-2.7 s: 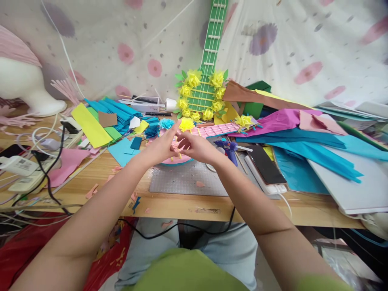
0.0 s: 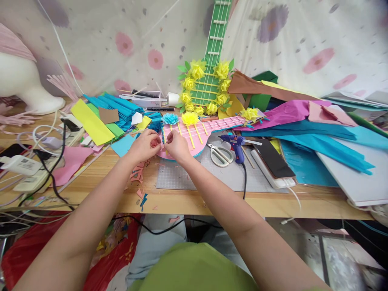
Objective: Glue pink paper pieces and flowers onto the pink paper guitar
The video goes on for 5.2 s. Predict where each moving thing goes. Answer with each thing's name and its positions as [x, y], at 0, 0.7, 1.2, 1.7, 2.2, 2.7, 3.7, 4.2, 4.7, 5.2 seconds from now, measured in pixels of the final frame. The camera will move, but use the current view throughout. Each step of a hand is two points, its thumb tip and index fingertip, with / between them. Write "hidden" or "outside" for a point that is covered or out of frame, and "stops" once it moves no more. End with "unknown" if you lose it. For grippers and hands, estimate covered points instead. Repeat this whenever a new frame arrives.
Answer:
left hand: [160, 146]/[160, 144] [157, 145]/[158, 144] [157, 145]/[158, 145] [156, 145]/[157, 144] [160, 148]/[158, 144] [159, 146]/[159, 138] [153, 144]/[154, 128] [159, 142]/[158, 127] [158, 146]/[158, 129] [157, 146]/[159, 131]
right hand: [168, 146]/[167, 141] [165, 145]/[162, 143] [166, 148]/[162, 147] [165, 147]/[160, 147] [165, 148]/[158, 144] [163, 148]/[155, 142] [194, 146]/[187, 137] [167, 150]/[162, 146] [163, 150]/[160, 148] [163, 152]/[158, 145]

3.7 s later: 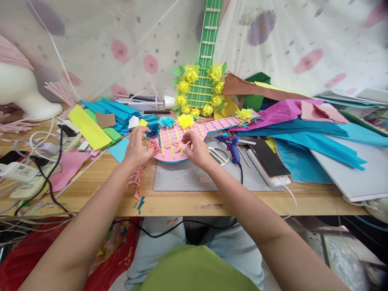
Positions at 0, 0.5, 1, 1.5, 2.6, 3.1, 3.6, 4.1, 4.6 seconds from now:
small pink paper piece: hidden hidden hidden hidden [177, 148] [181, 147] [185, 147] [187, 144] [187, 148]
right hand: [190, 147]/[182, 139] [164, 153]/[158, 148] [160, 153]/[156, 151] [160, 154]/[154, 148] [202, 139]/[201, 140] [203, 143]/[202, 144] [222, 131]/[222, 132] [224, 145]/[230, 141] [222, 144]/[221, 147]

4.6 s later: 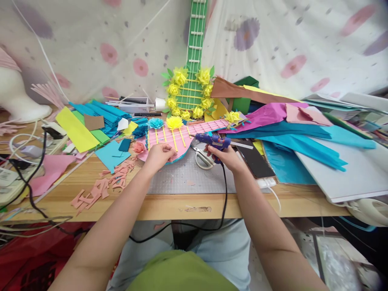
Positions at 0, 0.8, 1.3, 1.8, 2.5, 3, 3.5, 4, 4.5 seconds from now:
blue hot glue gun: [216, 142] [200, 150] [200, 149] [211, 143] [219, 143] stops
small pink paper piece: [175, 151] [179, 153] [179, 153] [177, 153] [140, 148] [130, 154] [128, 160] [125, 157] [136, 156]
left hand: [177, 151]/[174, 153] [177, 151]/[175, 153] [178, 152]/[176, 155] [179, 153]/[177, 155] [141, 140]/[138, 144] [129, 152]/[125, 156] [129, 162]/[128, 162] [129, 160]/[124, 156] [136, 157]/[133, 151]
right hand: [207, 147]/[207, 150] [193, 156]/[193, 155] [193, 156]/[193, 154] [203, 146]/[203, 154] [212, 147]/[217, 149] [218, 157]/[230, 154] [150, 151]/[153, 148] [136, 149]/[132, 139] [137, 147]/[140, 137]

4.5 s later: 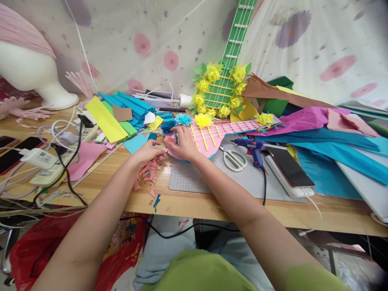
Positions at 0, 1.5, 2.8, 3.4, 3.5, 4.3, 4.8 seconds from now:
left hand: [166, 151]/[162, 145] [166, 148]/[161, 139] [157, 132]/[151, 128] [183, 155]/[180, 157] [186, 155]/[183, 152] [192, 147]/[190, 143] [197, 149]/[191, 144]
right hand: [167, 141]/[169, 131] [167, 140]/[169, 131] [201, 138]/[201, 134] [216, 141]/[219, 148] [217, 140]/[221, 149] [217, 141]/[226, 152] [211, 146]/[215, 151]

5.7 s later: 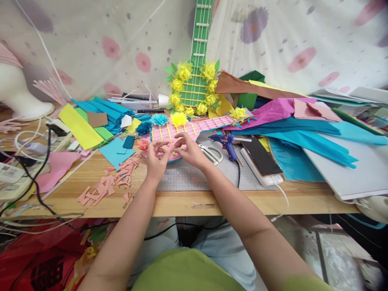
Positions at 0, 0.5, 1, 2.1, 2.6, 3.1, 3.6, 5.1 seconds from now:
blue hot glue gun: [226, 141] [226, 141] [226, 141] [226, 141] [226, 141] [226, 141] [226, 141] [195, 145]
left hand: [171, 149]/[162, 144] [172, 152]/[169, 146] [166, 148]/[162, 147] [172, 153]/[173, 155] [176, 150]/[170, 149] [169, 147]/[164, 148] [166, 146]/[158, 148] [169, 149]/[157, 148]
right hand: [175, 150]/[173, 140] [178, 150]/[172, 144] [204, 152]/[205, 151] [201, 164]/[202, 163] [178, 145]/[177, 148] [170, 149]/[169, 151] [211, 156]/[215, 158] [188, 152]/[189, 150]

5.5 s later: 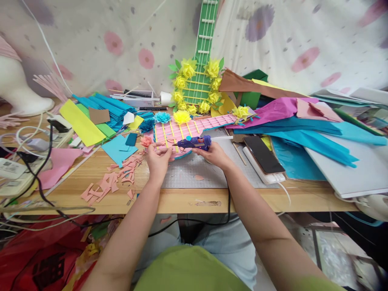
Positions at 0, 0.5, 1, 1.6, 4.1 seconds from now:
blue hot glue gun: [198, 143] [204, 138] [231, 142] [229, 141] [224, 140]
small pink paper piece: [173, 149] [170, 149] [145, 142] [141, 145] [148, 144]
left hand: [173, 147]/[161, 145] [174, 147]/[162, 145] [146, 132]/[136, 132] [145, 138]/[138, 135] [146, 143]/[145, 139]
right hand: [192, 149]/[191, 146] [197, 143]/[198, 145] [224, 144]/[227, 146] [224, 158]/[235, 156] unknown

